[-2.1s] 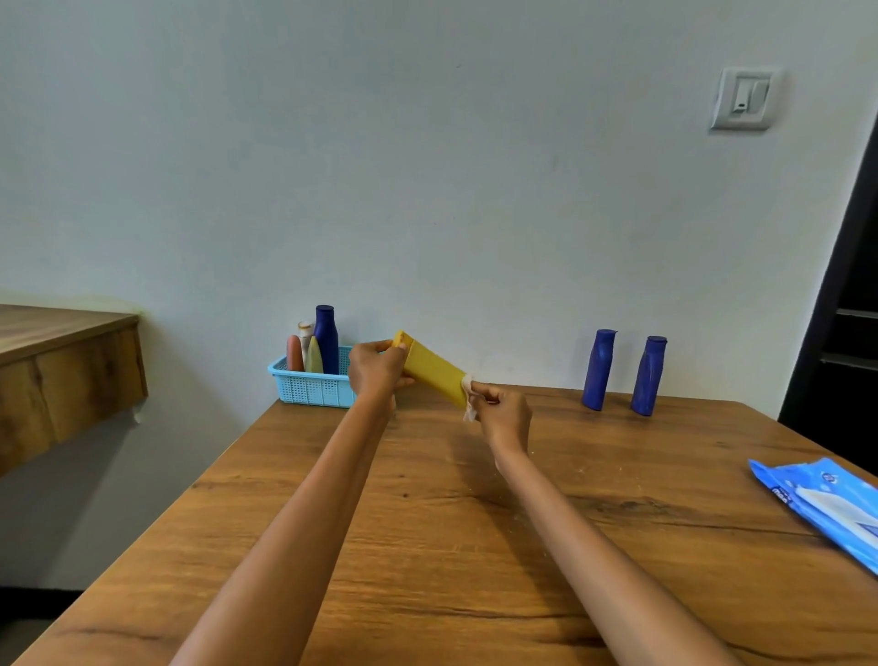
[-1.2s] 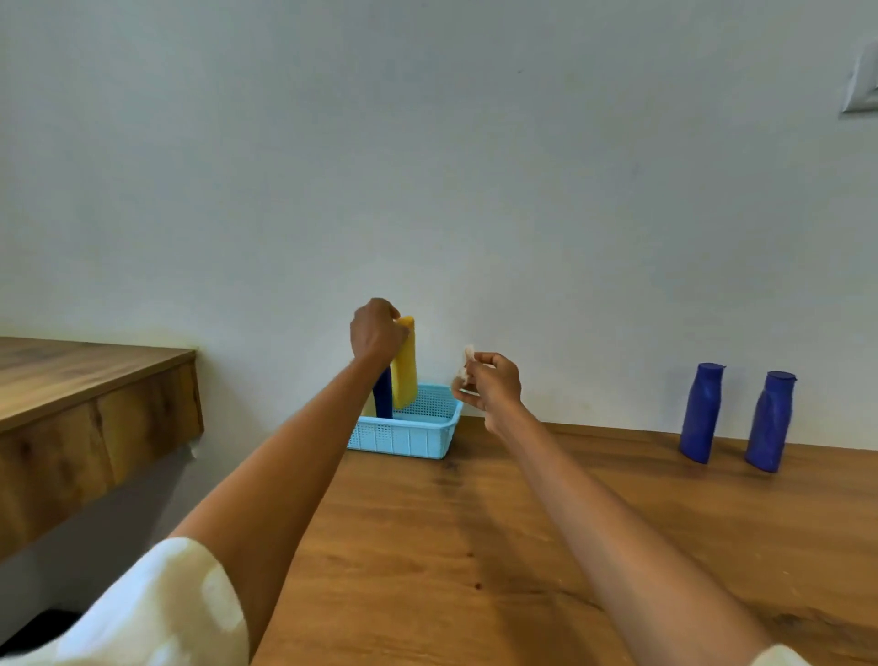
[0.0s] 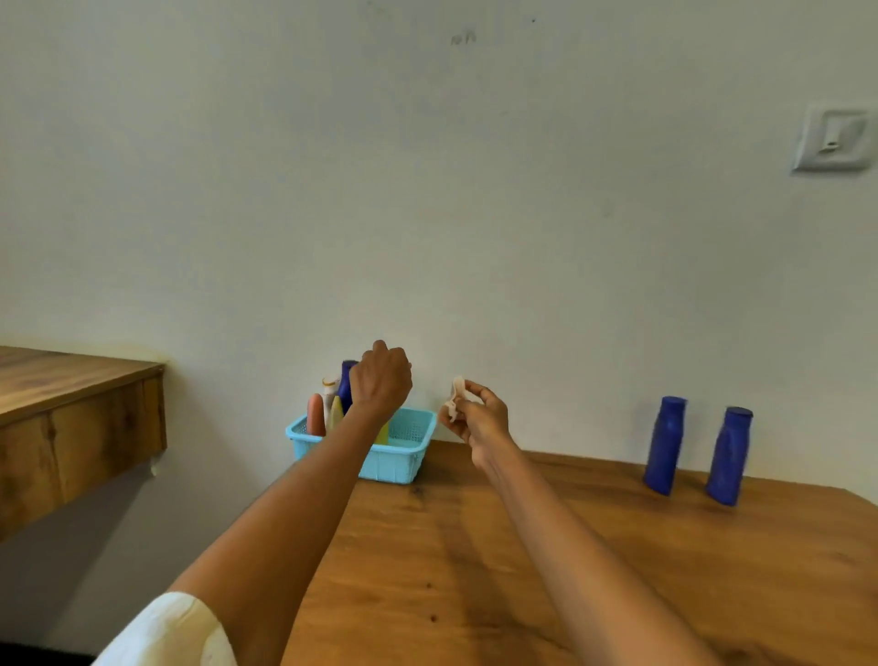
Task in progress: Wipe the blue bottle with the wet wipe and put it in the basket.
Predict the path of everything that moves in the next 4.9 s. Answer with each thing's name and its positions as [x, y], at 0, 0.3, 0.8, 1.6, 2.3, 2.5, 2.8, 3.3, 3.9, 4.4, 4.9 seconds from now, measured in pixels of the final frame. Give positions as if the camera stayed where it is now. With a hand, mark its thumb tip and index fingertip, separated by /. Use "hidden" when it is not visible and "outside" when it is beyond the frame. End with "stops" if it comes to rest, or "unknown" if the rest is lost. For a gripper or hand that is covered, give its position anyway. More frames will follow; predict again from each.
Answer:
yellow bottle: [384, 430] [382, 401] stops
white wet wipe: [456, 398] [543, 419] [715, 393] [673, 404] [524, 353] [493, 367] [491, 363] [473, 362] [482, 430] [500, 424] [513, 431]
dark blue bottle: [665, 446] [665, 446] [665, 446] [606, 468] [515, 420] [505, 407] [509, 414] [498, 413] [485, 407] [484, 401] [475, 400]
left hand: [403, 356]/[397, 361] [497, 389]/[493, 384] [665, 398]/[650, 372] [607, 418]/[603, 404] [496, 343]/[486, 324] [469, 331]/[461, 317] [473, 337]/[465, 323] [468, 336]/[458, 325] [453, 343]/[445, 331] [447, 344]/[439, 333] [438, 346]/[429, 333]
right hand: [454, 396]/[455, 385] [559, 421]/[541, 399] [724, 387]/[713, 371] [673, 399]/[671, 381] [513, 343]/[522, 324] [475, 345]/[476, 342] [491, 348]/[487, 339] [468, 347]/[471, 342] [469, 413]/[464, 411] [489, 410]/[489, 407] [506, 423]/[504, 415]

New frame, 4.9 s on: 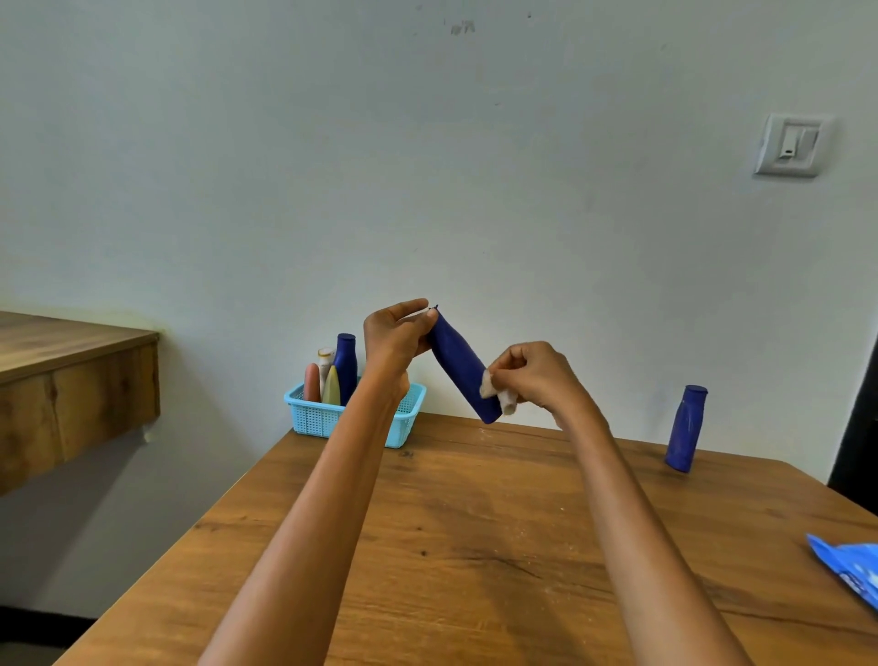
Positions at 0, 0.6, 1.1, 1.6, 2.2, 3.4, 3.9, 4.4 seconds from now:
white wet wipe: [497, 391] [482, 371] [479, 353] [490, 347] [495, 377] [506, 402] [464, 388] [463, 417]
dark blue bottle: [464, 365] [454, 355] [478, 374] [490, 394] [482, 391] [474, 390] [463, 415] [451, 437]
left hand: [432, 315]/[423, 304] [418, 309]/[408, 299] [447, 316]/[441, 302] [473, 328]/[471, 311] [462, 328]/[460, 311] [450, 331]/[446, 316] [459, 354]/[448, 344] [464, 386]/[452, 377]
right hand: [490, 384]/[489, 378] [485, 361]/[477, 356] [484, 337]/[473, 330] [489, 333]/[495, 321] [490, 372]/[486, 369] [493, 386]/[489, 389] [463, 372]/[462, 364] [461, 408]/[457, 395]

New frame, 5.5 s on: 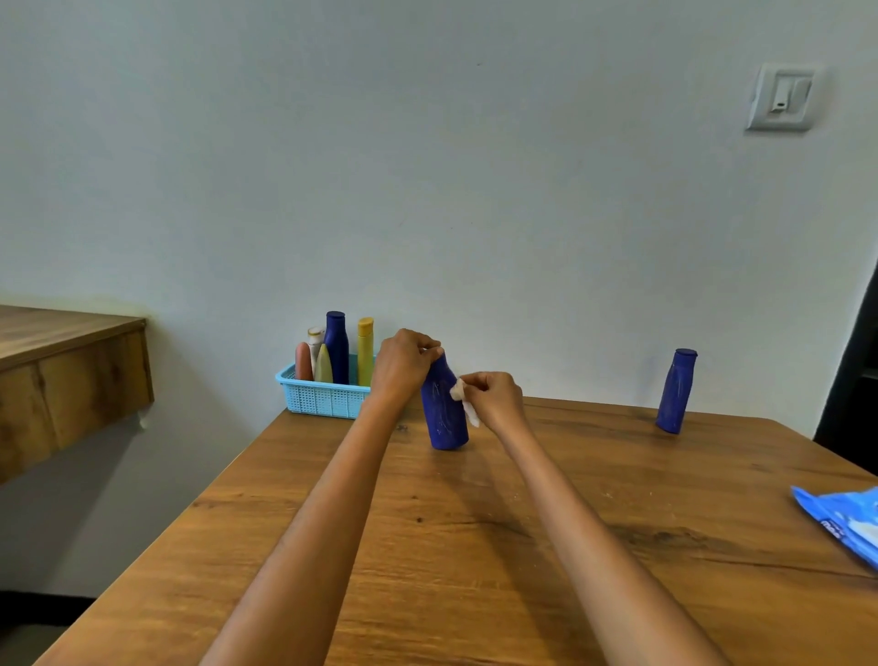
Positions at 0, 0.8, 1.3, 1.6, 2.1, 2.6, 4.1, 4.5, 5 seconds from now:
white wet wipe: [464, 400] [453, 383] [444, 379] [447, 377] [441, 388] [445, 394] [452, 385] [465, 419] [458, 394]
dark blue bottle: [443, 402] [449, 423] [445, 422] [443, 420] [435, 416] [434, 415] [441, 409] stops
left hand: [436, 346]/[434, 344] [451, 360]/[441, 355] [439, 355]/[430, 352] [441, 353]/[435, 364] [441, 348]/[430, 364] [440, 349]/[429, 361] [428, 353]/[423, 348] [425, 357]/[422, 352] [426, 360]/[432, 349]
right hand: [461, 384]/[453, 384] [460, 370]/[452, 373] [452, 371]/[447, 367] [446, 361]/[445, 358] [433, 372]/[437, 367] [436, 382]/[440, 365] [447, 372]/[455, 363] [462, 401]/[460, 400] [465, 387]/[453, 387]

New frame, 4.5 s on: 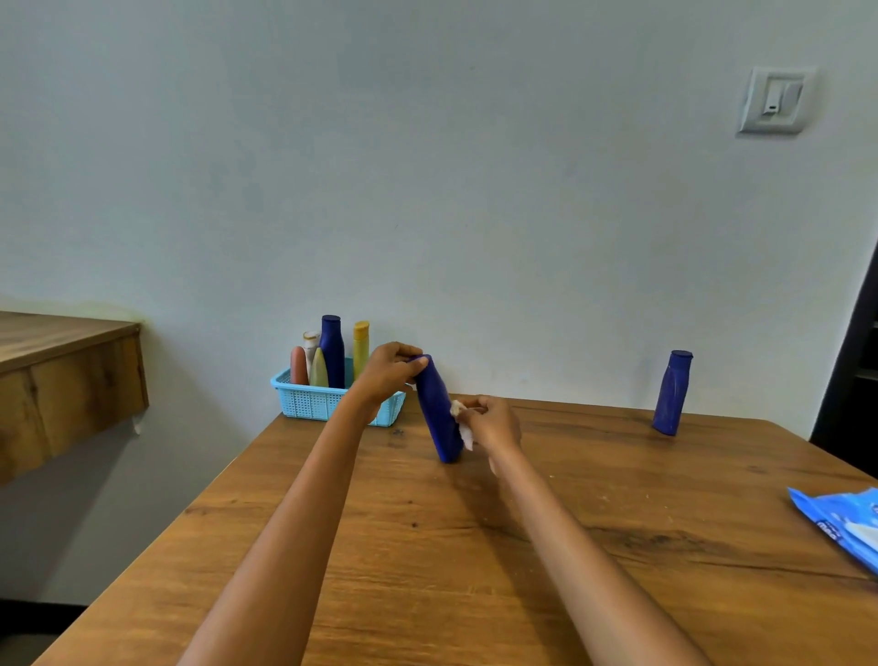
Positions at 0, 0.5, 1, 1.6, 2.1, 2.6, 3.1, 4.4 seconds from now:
white wet wipe: [461, 423] [453, 397] [450, 379] [462, 389] [458, 376] [457, 380] [466, 386] [460, 396]
dark blue bottle: [438, 409] [442, 411] [449, 412] [447, 414] [443, 413] [448, 403] [434, 369] [438, 357]
left hand: [421, 361]/[417, 355] [421, 364]/[428, 352] [426, 366]/[437, 349] [445, 368]/[442, 350] [449, 368]/[435, 349] [440, 356]/[424, 345] [414, 333]/[400, 323] [403, 328]/[387, 319]
right hand: [457, 404]/[456, 404] [460, 391]/[449, 390] [457, 368]/[446, 361] [467, 382]/[452, 385] [454, 372]/[452, 356] [460, 369]/[460, 362] [471, 372]/[466, 369] [469, 384]/[466, 387]

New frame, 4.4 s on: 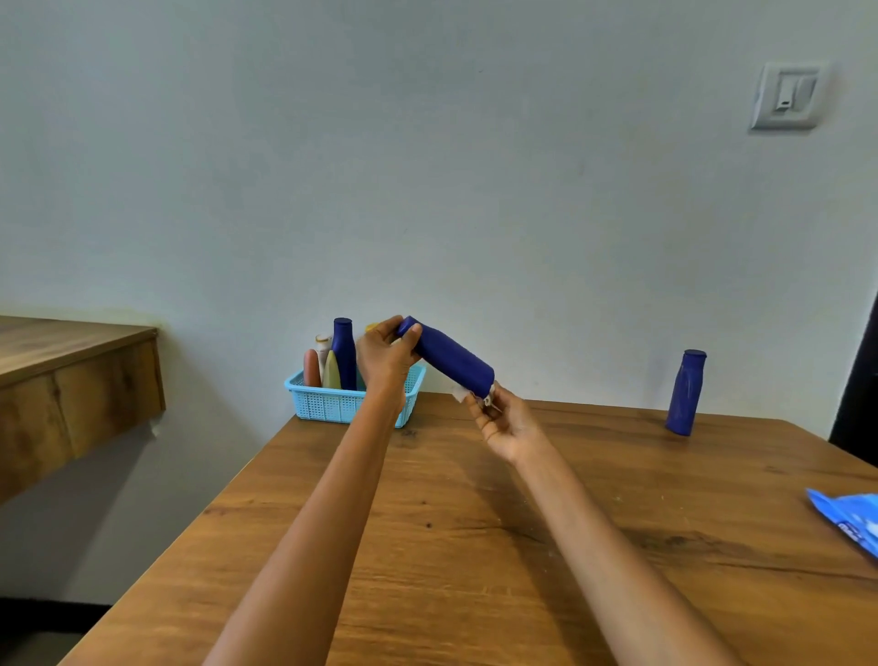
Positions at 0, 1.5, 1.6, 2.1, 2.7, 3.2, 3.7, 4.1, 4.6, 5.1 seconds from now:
white wet wipe: [472, 397] [487, 358] [486, 355] [498, 435] [492, 398] [487, 367] [475, 390] [467, 381] [466, 427] [455, 392]
dark blue bottle: [450, 358] [476, 392] [474, 392] [469, 394] [476, 406] [469, 416] [457, 416] [448, 412] stops
left hand: [415, 330]/[399, 321] [478, 357]/[468, 322] [480, 358]/[468, 324] [463, 357]/[460, 328] [479, 375]/[483, 356] [454, 373]/[477, 361] [464, 374]/[463, 363] [448, 372]/[448, 358] [448, 376]/[452, 351] [438, 374]/[438, 350]
right hand: [481, 385]/[478, 389] [496, 356]/[479, 355] [492, 355]/[477, 352] [493, 405]/[480, 413] [486, 371]/[473, 372] [487, 362]/[477, 364] [477, 379]/[459, 382] [473, 377]/[474, 351] [468, 405]/[457, 416] [455, 384]/[446, 384]

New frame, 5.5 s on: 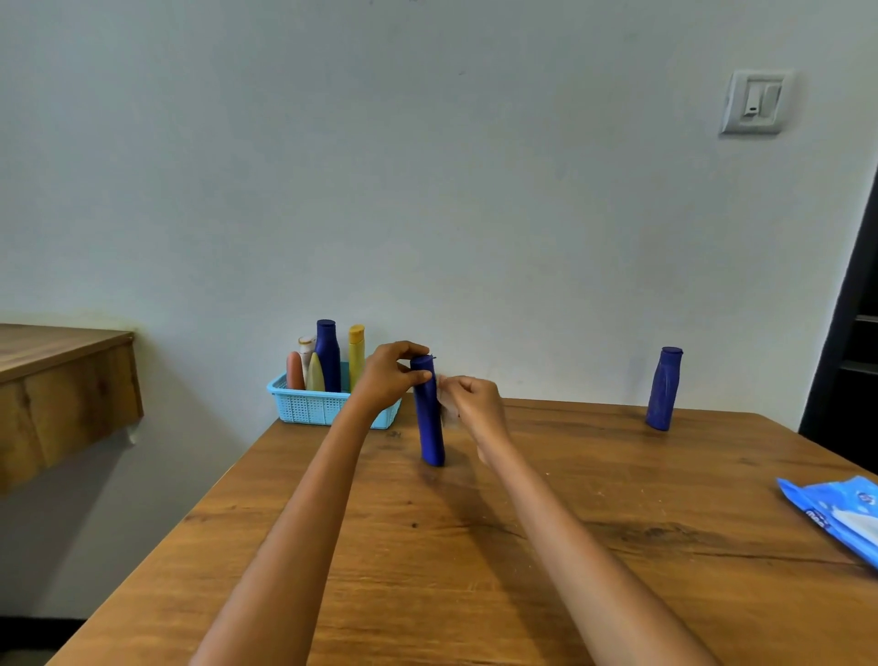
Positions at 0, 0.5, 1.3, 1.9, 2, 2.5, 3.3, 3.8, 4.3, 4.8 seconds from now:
white wet wipe: [446, 398] [432, 366] [437, 354] [457, 420] [454, 417] [448, 353] [439, 361] [448, 362] [457, 363] [455, 401]
dark blue bottle: [428, 411] [426, 388] [435, 384] [429, 356] [426, 355] [437, 382] [433, 386] [422, 378] [445, 398] [438, 399]
left hand: [427, 374]/[426, 350] [423, 351]/[413, 339] [431, 348]/[426, 332] [410, 321]/[402, 295] [407, 322]/[400, 296] [435, 346]/[430, 320] [426, 340]/[410, 318] [410, 333]/[391, 315] [437, 359]/[436, 320] [439, 357]/[434, 325]
right hand: [444, 377]/[438, 400] [425, 373]/[429, 371] [441, 352]/[439, 349] [459, 391]/[451, 409] [454, 393]/[445, 404] [453, 353]/[434, 358] [444, 350]/[437, 340] [450, 388]/[439, 378] [456, 364]/[434, 355] [456, 384]/[440, 386]

